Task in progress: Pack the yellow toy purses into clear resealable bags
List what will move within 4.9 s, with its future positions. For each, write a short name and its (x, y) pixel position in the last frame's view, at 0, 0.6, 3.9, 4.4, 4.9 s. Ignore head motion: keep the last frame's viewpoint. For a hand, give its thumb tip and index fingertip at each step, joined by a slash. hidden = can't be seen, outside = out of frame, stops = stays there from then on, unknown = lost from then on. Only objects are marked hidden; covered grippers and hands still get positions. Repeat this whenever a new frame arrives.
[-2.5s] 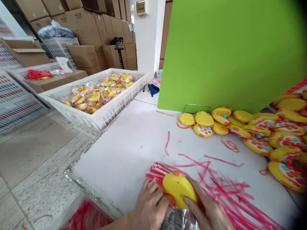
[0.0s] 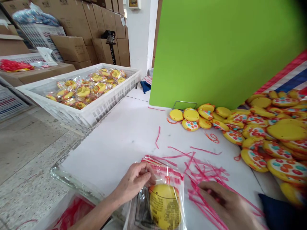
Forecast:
yellow toy purse: (190, 125) (190, 125) (170, 185) (164, 194) (157, 207)
clear resealable bag: hidden hidden (156, 202) (155, 203) (150, 204)
left hand: (154, 174)/(154, 178) (147, 170)/(146, 175) (151, 176)/(154, 176) (155, 176)/(158, 172) (155, 178)/(156, 186)
right hand: (193, 186)/(192, 184) (182, 182)/(182, 187) (179, 189)/(174, 168) unknown

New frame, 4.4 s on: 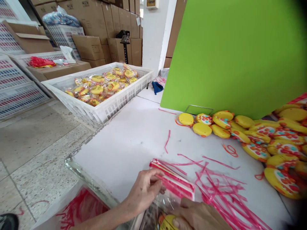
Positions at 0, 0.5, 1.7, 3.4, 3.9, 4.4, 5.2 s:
yellow toy purse: (174, 205) (166, 218) (172, 223) hidden hidden hidden hidden
yellow toy purse: (202, 129) (202, 129) (202, 129) (201, 126) (191, 153) (198, 186) (180, 199)
clear resealable bag: hidden hidden hidden hidden (171, 190) (168, 208) (163, 220)
left hand: (164, 183)/(167, 179) (165, 185)/(165, 194) (158, 183)/(159, 186) unknown

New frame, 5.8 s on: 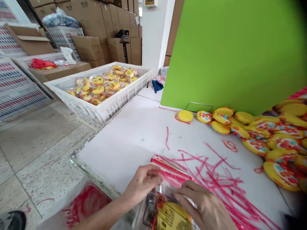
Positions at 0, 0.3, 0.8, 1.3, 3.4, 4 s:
yellow toy purse: (185, 116) (185, 116) (185, 116) (185, 116) (181, 141) (192, 167)
clear resealable bag: hidden hidden hidden hidden (169, 176) (166, 193)
left hand: (164, 178)/(162, 173) (165, 183)/(166, 189) (160, 178)/(163, 182) (162, 176)/(160, 179) (168, 177)/(171, 177) (169, 200)/(170, 194)
right hand: (176, 192)/(175, 201) (169, 177)/(166, 180) (215, 187)/(214, 187) (217, 211)/(214, 205) (185, 145)/(184, 137) (197, 170)/(195, 160)

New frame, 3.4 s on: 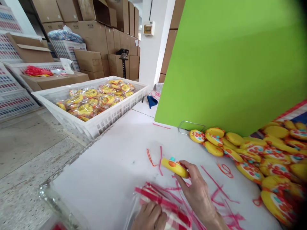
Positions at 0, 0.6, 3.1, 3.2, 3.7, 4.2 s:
yellow toy purse: (175, 167) (189, 208) outside outside outside outside
clear resealable bag: (162, 214) outside outside outside outside outside
left hand: (161, 216)/(164, 215) outside (153, 228)/outside outside (149, 228)/outside (150, 229)/outside
right hand: (179, 173)/(178, 164) (193, 210)/(191, 194) outside outside outside unknown

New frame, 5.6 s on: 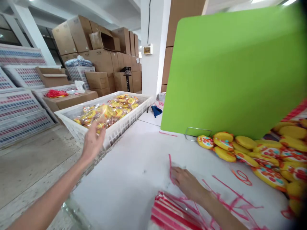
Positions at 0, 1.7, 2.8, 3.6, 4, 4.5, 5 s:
yellow toy purse: (205, 142) (193, 176) outside outside outside outside outside
right hand: (177, 177)/(172, 178) (196, 180)/(193, 173) outside/(191, 223) outside unknown

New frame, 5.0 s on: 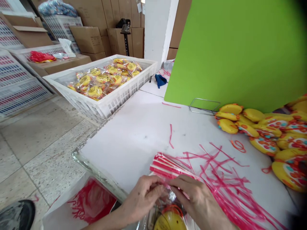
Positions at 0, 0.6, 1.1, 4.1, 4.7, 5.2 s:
yellow toy purse: (228, 126) (228, 126) (228, 126) (208, 135) hidden hidden
clear resealable bag: hidden hidden hidden (173, 182) (175, 208) (178, 215)
left hand: (167, 186)/(170, 193) (164, 185)/(168, 194) (165, 184)/(164, 186) (174, 185)/(174, 190) (171, 191)/(178, 179) (178, 198)/(177, 203)
right hand: (170, 186)/(164, 186) (203, 185)/(203, 189) (229, 218)/(221, 214) (211, 132)/(208, 126) unknown

